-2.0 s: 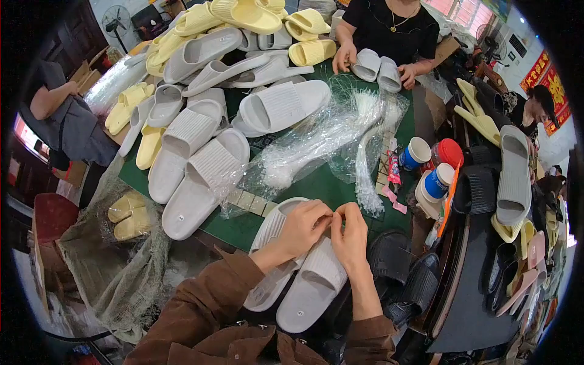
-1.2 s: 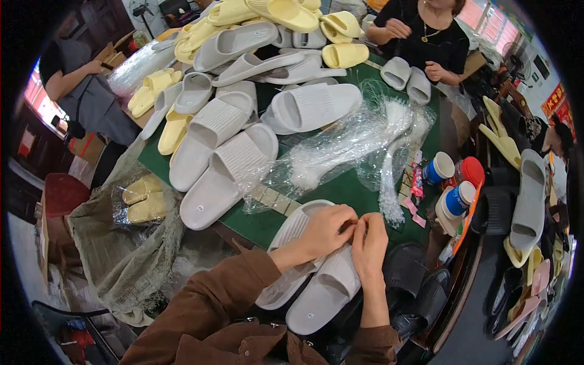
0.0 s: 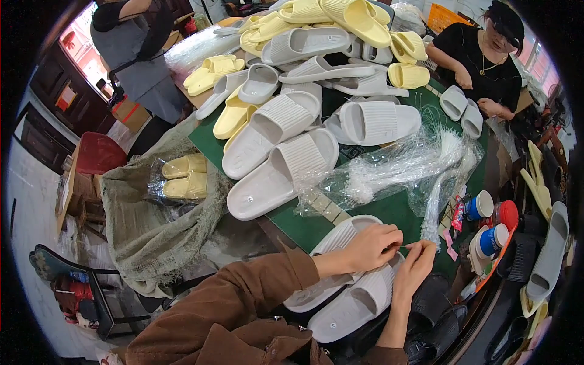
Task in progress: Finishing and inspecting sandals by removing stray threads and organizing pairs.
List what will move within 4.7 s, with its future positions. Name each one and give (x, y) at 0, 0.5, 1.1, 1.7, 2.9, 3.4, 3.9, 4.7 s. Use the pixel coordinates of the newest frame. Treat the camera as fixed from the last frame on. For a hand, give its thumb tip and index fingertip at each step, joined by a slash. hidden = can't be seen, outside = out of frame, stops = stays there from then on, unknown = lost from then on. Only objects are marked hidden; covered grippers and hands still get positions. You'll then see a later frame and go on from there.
thin clear plastic tag fastener: (403, 245) (400, 245) (400, 244) (400, 243) (390, 240) (397, 238) stops
left hand: (396, 251)/(395, 244) (394, 250)/(392, 244) (393, 248)/(391, 243) (392, 248)/(393, 242) outside (405, 239)/(418, 229) (392, 245)/(389, 239) (395, 241)/(393, 236)
right hand: (416, 245)/(416, 247) (411, 243)/(411, 245) (413, 243)/(414, 243) (414, 241)/(413, 242) (403, 239)/(406, 238) (411, 237)/(409, 237) (411, 238)/(410, 238) (403, 239)/(405, 240)

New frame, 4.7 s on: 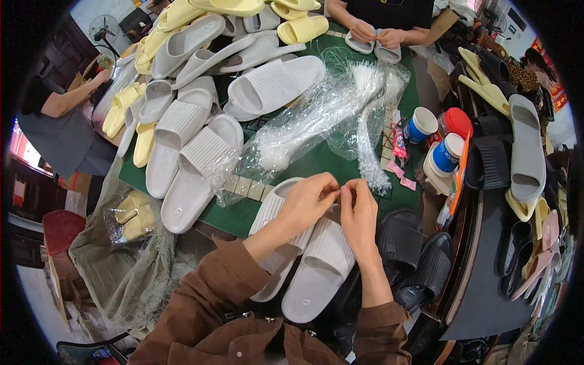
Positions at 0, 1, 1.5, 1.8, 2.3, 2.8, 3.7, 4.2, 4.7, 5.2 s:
right hand: (345, 189)/(349, 189) (340, 193)/(345, 193) (339, 193)/(343, 193) (346, 192)/(349, 191) (339, 194)/(344, 197) (341, 194)/(344, 196) (340, 194)/(343, 194) (340, 194)/(345, 195) (363, 189)/(364, 191) (364, 186)/(363, 187)

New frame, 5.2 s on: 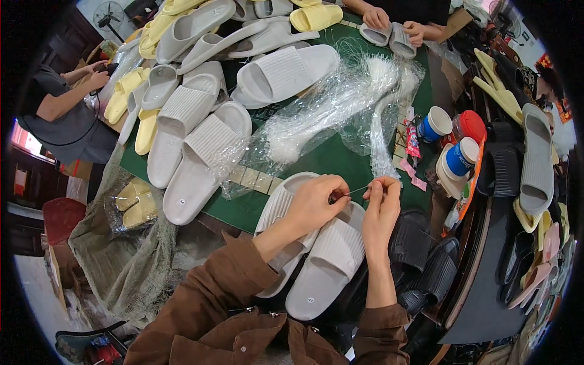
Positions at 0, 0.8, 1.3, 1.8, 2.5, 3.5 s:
right hand: (375, 183)/(373, 184) (356, 189)/(358, 191) (357, 187)/(362, 193) (357, 188)/(361, 192) (354, 190)/(357, 193) (353, 190)/(356, 192)

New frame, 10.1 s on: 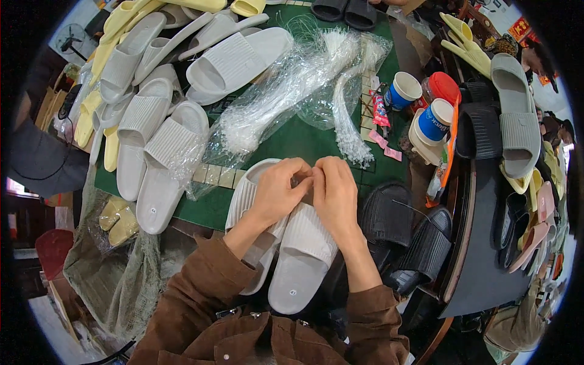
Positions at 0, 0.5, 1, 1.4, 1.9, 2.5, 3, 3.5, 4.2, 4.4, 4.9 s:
thin clear plastic tag fastener: (312, 171) (314, 171) (323, 170) (317, 167) (320, 166) (323, 165) (323, 164) (323, 165) (316, 167) stops
right hand: (320, 169)/(323, 169) (318, 171)/(320, 172) (331, 166)/(334, 165) (322, 170)/(328, 165) (326, 169)/(329, 167) (327, 168)/(332, 171) (326, 169)/(331, 170) (327, 169)/(332, 172) (320, 171)/(324, 173) stops

